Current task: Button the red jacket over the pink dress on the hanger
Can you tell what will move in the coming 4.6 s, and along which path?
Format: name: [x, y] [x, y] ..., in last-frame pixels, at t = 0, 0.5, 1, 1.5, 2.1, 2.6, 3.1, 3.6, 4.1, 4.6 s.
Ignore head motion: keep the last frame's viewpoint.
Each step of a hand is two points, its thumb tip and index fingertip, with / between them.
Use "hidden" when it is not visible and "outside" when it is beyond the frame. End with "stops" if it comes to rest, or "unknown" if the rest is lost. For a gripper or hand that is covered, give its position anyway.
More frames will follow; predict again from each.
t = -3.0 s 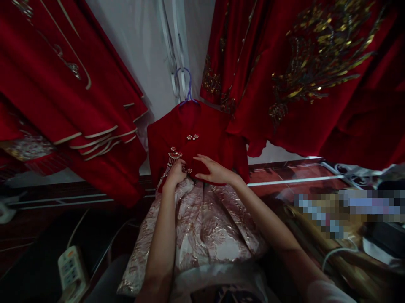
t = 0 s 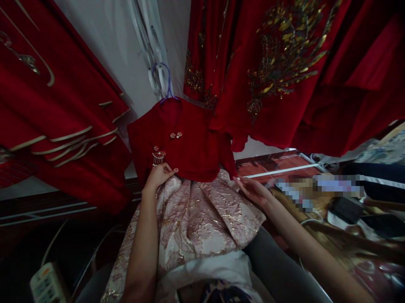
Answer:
left hand: [176, 172]/[171, 173] [171, 172]/[169, 172] [179, 179]/[177, 178] [158, 155]/[161, 154] [156, 156]/[159, 154] [157, 156]/[159, 154] [172, 145]/[171, 143] [180, 139]/[179, 137] [170, 135]/[169, 133] [166, 140]/[151, 127]
right hand: [242, 178]/[238, 177] [173, 169]/[170, 168] [178, 182]/[179, 172] [183, 181]/[185, 174] [182, 183]/[183, 176] [182, 183]/[183, 176] [191, 182]/[190, 175] [202, 185]/[201, 178] [203, 182]/[196, 179] [177, 152]/[182, 147]

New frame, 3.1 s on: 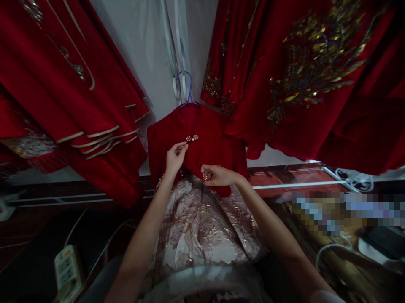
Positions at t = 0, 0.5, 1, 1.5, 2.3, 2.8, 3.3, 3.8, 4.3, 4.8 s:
small red jacket with gold clasps: [196, 147] [198, 147] [199, 149] [197, 148] [192, 126] [189, 126] [243, 182] [240, 177] stops
pink brocade dress: [197, 219] [197, 219] [197, 219] [197, 219] [197, 219] [197, 219] [197, 219] [196, 202] [198, 204] [198, 208]
left hand: [187, 147]/[187, 145] [196, 142]/[196, 140] [187, 137]/[187, 136] [182, 142]/[170, 128] [148, 138]/[147, 124] [151, 129]/[151, 130] [165, 183]/[164, 185] [162, 163]/[160, 157] [164, 131]/[165, 131] [152, 157]/[150, 163]
right hand: [204, 185]/[204, 178] [216, 189]/[215, 183] [217, 186]/[210, 183] [193, 154]/[197, 150] [212, 140]/[225, 123] [226, 112]/[230, 116] [243, 131]/[239, 153] [226, 115]/[227, 110] [236, 115]/[232, 114] [238, 143]/[235, 143]

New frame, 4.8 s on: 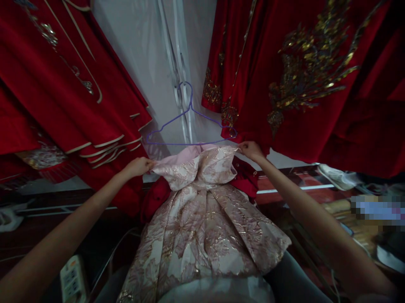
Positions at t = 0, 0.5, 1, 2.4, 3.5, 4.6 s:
small red jacket with gold clasps: [244, 183] [244, 183] [244, 183] [244, 183] [244, 183] [154, 189]
left hand: [156, 164]/[154, 170] [202, 157]/[201, 159] [199, 163]/[198, 165] [139, 154]/[139, 153] [152, 149]/[153, 149] [153, 183]/[150, 181]
right hand: [240, 147]/[237, 148] [219, 145]/[216, 147] [251, 139]/[248, 140] [222, 121]/[223, 119] [224, 119]/[226, 120] [225, 118]/[226, 120]

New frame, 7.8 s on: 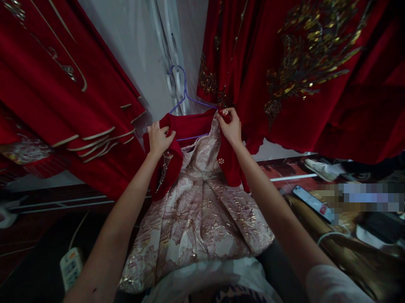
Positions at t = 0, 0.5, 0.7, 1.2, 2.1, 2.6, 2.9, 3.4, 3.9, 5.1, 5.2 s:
small red jacket with gold clasps: [192, 131] [192, 131] [192, 130] [191, 128] [191, 145] stops
left hand: [174, 132]/[171, 133] [174, 132]/[172, 134] [174, 132]/[172, 135] [166, 127]/[166, 129] [189, 145]/[188, 142] [190, 144]/[191, 142] [189, 143]/[192, 142] [190, 143]/[190, 144] [189, 141]/[189, 144] [189, 144]/[189, 144] [183, 145]/[183, 145]
right hand: [220, 114]/[221, 111] [221, 117]/[222, 107] [223, 106]/[226, 105] [206, 114]/[212, 119] [190, 139]/[191, 138] [192, 139]/[190, 132] [192, 140]/[190, 131] [190, 139]/[189, 132] [190, 139]/[189, 132] [194, 151]/[198, 137] [194, 163]/[198, 155]

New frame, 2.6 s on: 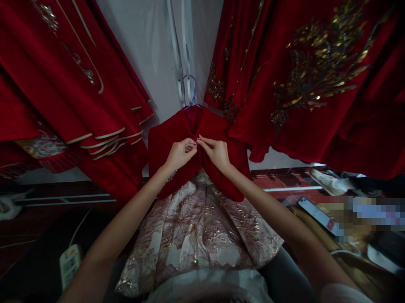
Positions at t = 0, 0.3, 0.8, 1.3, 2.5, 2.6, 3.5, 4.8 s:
left hand: [196, 148]/[197, 147] [196, 147]/[198, 147] [197, 147]/[196, 148] [196, 145]/[195, 148] [196, 148]/[195, 148] [189, 149]/[189, 148] [181, 146]/[182, 147] [181, 159]/[182, 157]
right hand: [199, 143]/[197, 137] [199, 144]/[197, 136] [197, 143]/[196, 136] [197, 143]/[196, 137] [200, 155]/[205, 142] [199, 167]/[203, 159] [192, 165]/[199, 153] [193, 171]/[196, 164]

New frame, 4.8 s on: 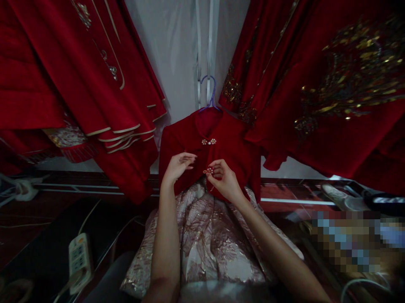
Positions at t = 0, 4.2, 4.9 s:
left hand: [195, 160]/[196, 158] [188, 158]/[183, 156] [184, 157]/[186, 155]

